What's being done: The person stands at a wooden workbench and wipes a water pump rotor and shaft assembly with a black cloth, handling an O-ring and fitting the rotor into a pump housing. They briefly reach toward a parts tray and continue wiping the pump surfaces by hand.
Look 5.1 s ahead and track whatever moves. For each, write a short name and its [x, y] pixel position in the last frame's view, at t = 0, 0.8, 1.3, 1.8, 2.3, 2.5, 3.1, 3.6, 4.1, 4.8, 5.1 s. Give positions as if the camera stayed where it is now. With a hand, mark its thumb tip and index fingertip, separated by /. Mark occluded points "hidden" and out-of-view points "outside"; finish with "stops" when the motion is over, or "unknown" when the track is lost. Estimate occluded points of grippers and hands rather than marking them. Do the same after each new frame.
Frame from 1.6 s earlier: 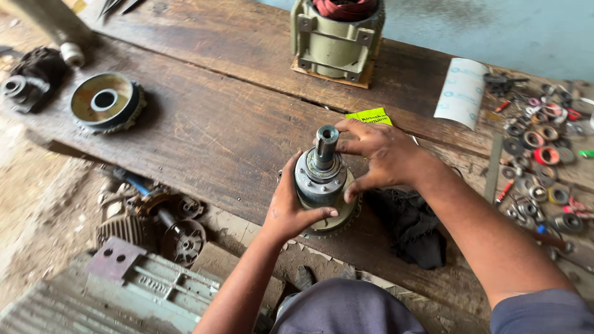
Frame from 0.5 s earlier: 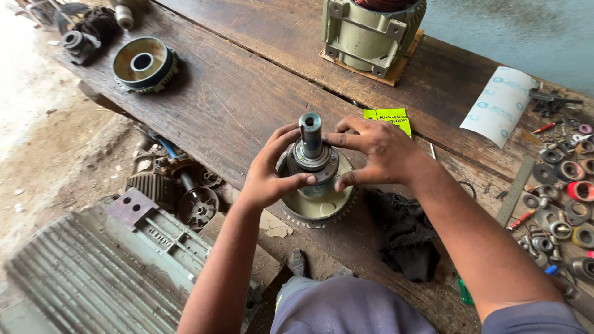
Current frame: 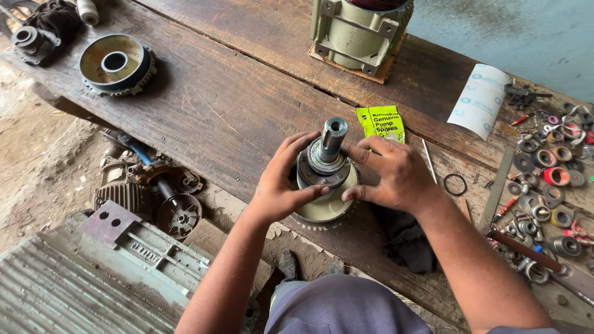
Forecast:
left hand: [327, 192]/[317, 134] [327, 185]/[296, 127] [330, 188]/[294, 134] [329, 190]/[291, 133] [331, 188]/[292, 128] [329, 187]/[289, 131] [329, 187]/[286, 120] [327, 189]/[300, 118] [328, 190]/[300, 124] [320, 182]/[356, 101] [328, 188]/[353, 116]
right hand: [344, 198]/[342, 145] [333, 191]/[346, 148] [333, 194]/[349, 154] [328, 197]/[350, 151] [329, 197]/[350, 152] [329, 196]/[350, 154] [333, 197]/[352, 153] [333, 193]/[348, 156] [337, 197]/[349, 158] [326, 193]/[344, 151] [332, 196]/[348, 156]

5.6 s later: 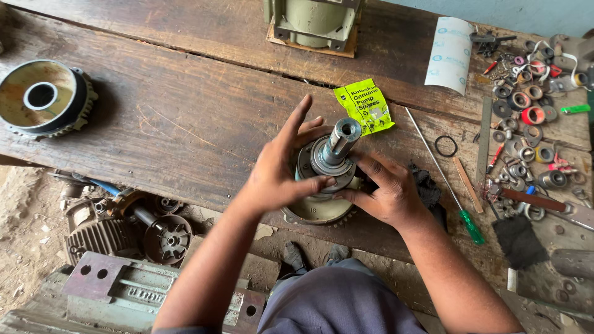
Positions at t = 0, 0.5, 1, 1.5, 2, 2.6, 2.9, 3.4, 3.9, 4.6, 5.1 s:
left hand: [333, 184]/[306, 92] [343, 179]/[297, 125] [330, 186]/[317, 89] [328, 186]/[311, 89] [351, 179]/[299, 117] [342, 185]/[319, 108] [348, 183]/[322, 111] [338, 185]/[317, 105] [323, 205]/[301, 108] [275, 168]/[268, 140] [266, 202]/[237, 172]

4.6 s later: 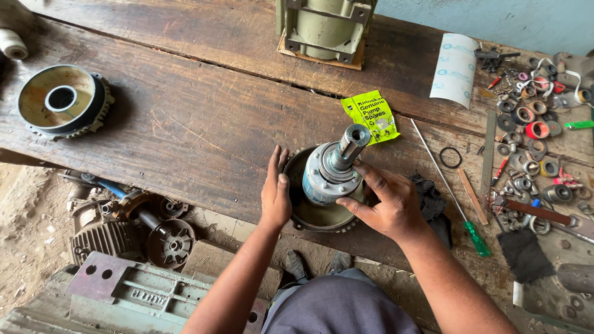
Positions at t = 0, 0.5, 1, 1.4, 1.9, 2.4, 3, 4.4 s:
left hand: [282, 174]/[275, 147] [273, 207]/[245, 177] [331, 207]/[302, 106] [333, 190]/[325, 107] [340, 185]/[303, 127] [337, 184]/[301, 133] [269, 203]/[234, 162] [255, 228]/[252, 212]
right hand: [340, 200]/[355, 160] [341, 200]/[358, 158] [342, 196]/[358, 155] [340, 197]/[356, 157] [341, 196]/[357, 156] [343, 198]/[354, 165] [425, 205]/[407, 155] [378, 158]/[393, 127]

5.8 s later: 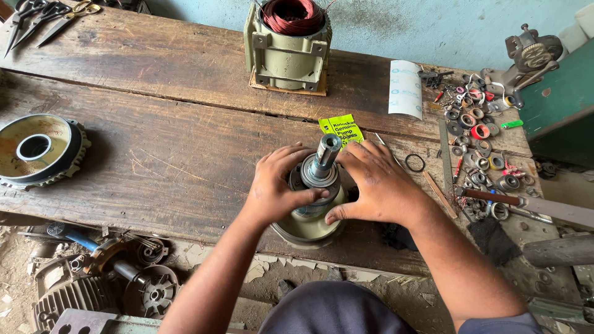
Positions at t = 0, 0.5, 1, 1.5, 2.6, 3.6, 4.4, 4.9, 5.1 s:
left hand: [323, 198]/[311, 151] [315, 205]/[304, 167] [300, 188]/[307, 150] [313, 192]/[299, 166] [309, 197]/[310, 146] [320, 197]/[294, 139] [318, 197]/[289, 161] [331, 198]/[304, 147] [334, 193]/[304, 151]
right hand: [331, 224]/[337, 158] [325, 214]/[334, 163] [322, 195]/[331, 161] [333, 190]/[338, 162] [349, 185]/[337, 161] stops

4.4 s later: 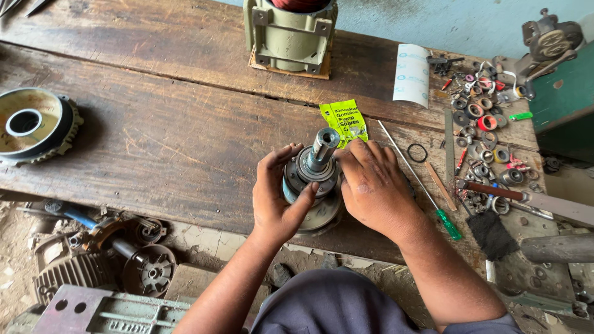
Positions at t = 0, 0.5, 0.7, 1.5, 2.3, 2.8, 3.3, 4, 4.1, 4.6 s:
left hand: [315, 185]/[287, 147] [328, 187]/[303, 133] [332, 181]/[302, 136] [330, 183]/[297, 124] [332, 191]/[294, 123] [331, 182]/[301, 125] [321, 185]/[305, 120] [327, 186]/[298, 125] [332, 185]/[296, 128] [331, 187]/[298, 130]

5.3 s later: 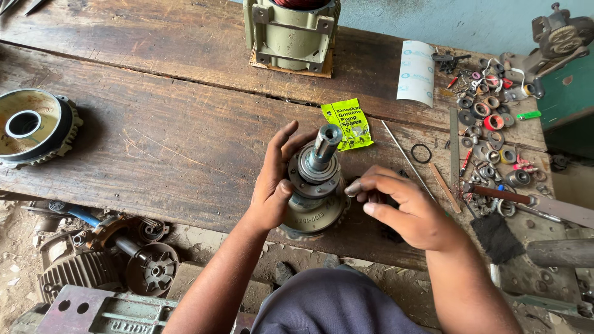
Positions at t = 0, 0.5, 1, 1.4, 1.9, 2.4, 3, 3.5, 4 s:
neon yellow-green pump spares packet: [347, 124] [347, 124] [345, 127] [342, 131] [344, 139] [349, 129] stops
left hand: [287, 186]/[291, 123] [232, 186]/[237, 147] [215, 194]/[209, 188] [223, 194]/[211, 193] [223, 194]/[212, 193] [207, 187]/[207, 182] [231, 155]/[239, 130] [277, 122]/[289, 107] [278, 142]/[278, 133]
right hand: [367, 209]/[354, 190] [427, 189]/[388, 158] [350, 139]/[350, 115] [347, 135]/[347, 119] [353, 141]/[363, 135] [365, 173]/[376, 146] [360, 211]/[371, 172] [372, 110]/[372, 60] [349, 100]/[352, 75]

